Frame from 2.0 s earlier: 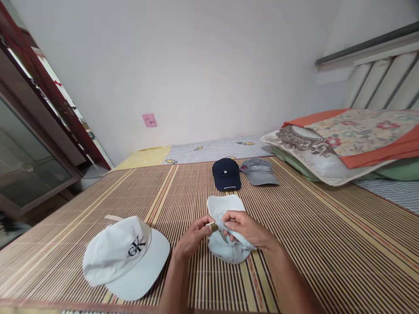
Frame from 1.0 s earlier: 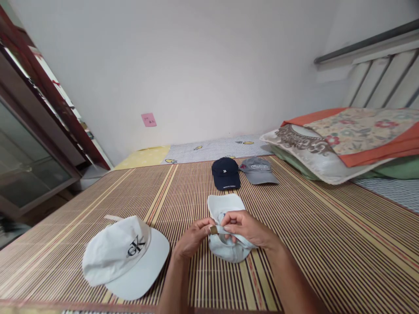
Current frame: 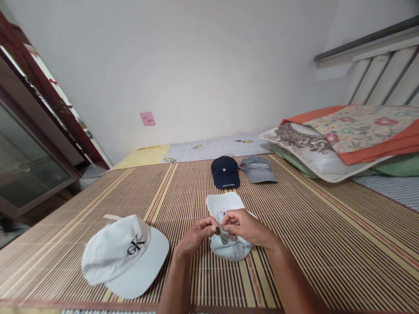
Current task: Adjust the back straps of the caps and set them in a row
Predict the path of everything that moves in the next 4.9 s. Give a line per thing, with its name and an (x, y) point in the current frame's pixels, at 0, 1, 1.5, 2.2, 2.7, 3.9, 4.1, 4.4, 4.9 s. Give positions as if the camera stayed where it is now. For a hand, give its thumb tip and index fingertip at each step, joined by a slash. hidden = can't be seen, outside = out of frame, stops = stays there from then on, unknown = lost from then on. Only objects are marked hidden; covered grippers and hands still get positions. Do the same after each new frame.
left hand: (217, 227)/(216, 233) (217, 225)/(216, 234) (220, 228)/(219, 237) (214, 223)/(217, 231) (219, 228)/(219, 233) (212, 224)/(210, 227) (211, 223)/(209, 227) (213, 223)/(212, 227) (217, 230)/(215, 229)
right hand: (223, 230)/(224, 231) (223, 229)/(224, 229) (222, 231)/(222, 228) (238, 228)/(237, 229) (230, 229)/(225, 229) (239, 233)/(237, 233) (234, 228)/(236, 232) (236, 227)/(235, 229) (240, 230)/(232, 230)

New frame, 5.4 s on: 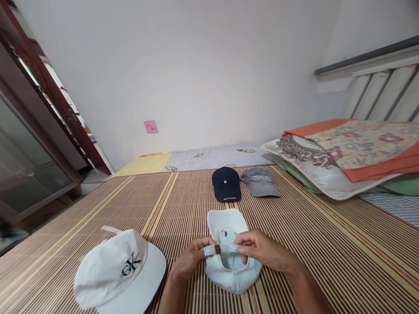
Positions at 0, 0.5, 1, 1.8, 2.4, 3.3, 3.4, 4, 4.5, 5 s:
left hand: (217, 249)/(216, 256) (220, 252)/(221, 260) (222, 255)/(222, 259) (220, 252)/(221, 257) (213, 246)/(212, 249) (207, 235)/(210, 247) (207, 234)/(209, 247) (212, 242)/(206, 242) (204, 237)/(203, 237) (203, 241)/(204, 248)
right hand: (238, 251)/(233, 254) (234, 255)/(228, 254) (233, 250)/(228, 250) (249, 247)/(245, 250) (246, 248)/(242, 249) (247, 244)/(245, 244) (247, 238)/(245, 239) (250, 237)/(252, 238) (252, 239)/(254, 240) (252, 240)/(254, 240)

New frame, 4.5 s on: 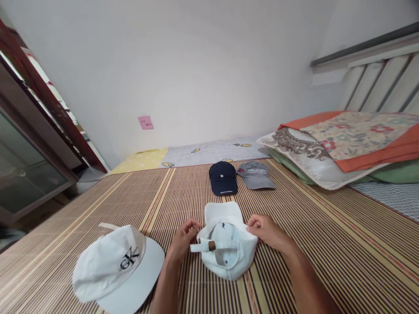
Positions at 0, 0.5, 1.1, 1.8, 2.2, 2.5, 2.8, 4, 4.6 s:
left hand: (201, 229)/(200, 229) (200, 234)/(201, 240) (196, 231)/(202, 234) (202, 241)/(204, 230) (209, 246)/(211, 237) (210, 246)/(211, 239) (208, 241)/(210, 239) (207, 236)/(210, 235) (208, 241)/(209, 236)
right hand: (248, 229)/(249, 230) (248, 231)/(249, 231) (248, 224)/(251, 227) (248, 209)/(249, 214) (231, 237)/(227, 237) (234, 245)/(232, 245) (233, 245)/(233, 244) (248, 209)/(245, 209) (226, 239)/(221, 241)

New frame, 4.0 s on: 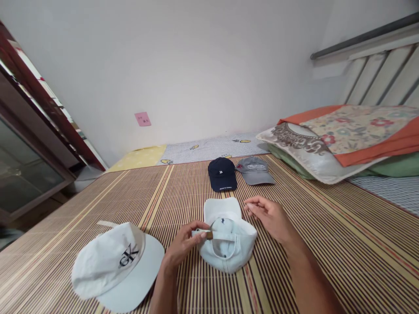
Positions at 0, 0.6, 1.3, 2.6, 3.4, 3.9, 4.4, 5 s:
left hand: (206, 232)/(209, 230) (207, 237)/(208, 232) (210, 244)/(210, 235) (210, 242)/(210, 233) (212, 245)/(212, 236) (214, 241)/(211, 239) (211, 235)/(210, 242) (210, 239)/(208, 236)
right hand: (247, 204)/(244, 204) (225, 234)/(221, 237) (222, 238)/(218, 242) (222, 240)/(222, 243) (224, 239)/(223, 243) (224, 237)/(224, 241) (225, 239)/(225, 243) (230, 219)/(229, 226)

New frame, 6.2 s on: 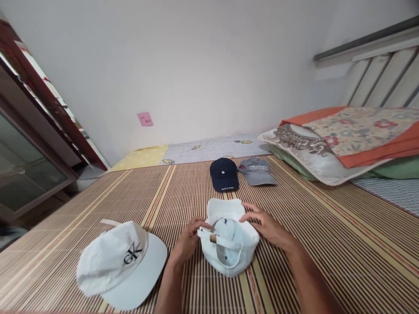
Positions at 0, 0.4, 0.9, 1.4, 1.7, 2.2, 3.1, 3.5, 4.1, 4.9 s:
white cap with navy polo logo: (228, 238) (217, 240) (212, 240) (226, 245) (229, 248) (221, 249) (223, 252) (224, 251) stops
left hand: (206, 233)/(212, 229) (198, 224)/(201, 223) (189, 217)/(193, 206) (196, 218)/(203, 215) (186, 222)/(195, 217) (194, 218)/(213, 221) (194, 218)/(212, 215) (195, 220)/(215, 221) (193, 214)/(214, 213) (190, 214)/(212, 212)
right hand: (246, 222)/(240, 223) (244, 218)/(239, 222) (240, 224)/(230, 212) (253, 202)/(234, 201) (252, 203)/(232, 200) (255, 214)/(233, 207) (249, 219)/(229, 213) (252, 208)/(230, 214) unknown

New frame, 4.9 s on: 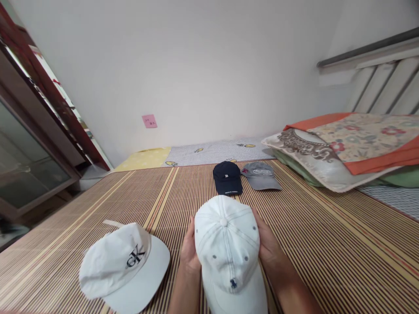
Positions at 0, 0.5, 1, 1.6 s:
left hand: (195, 217)/(217, 215) (196, 218)/(211, 217) (199, 219)/(213, 215) (199, 220)/(208, 218)

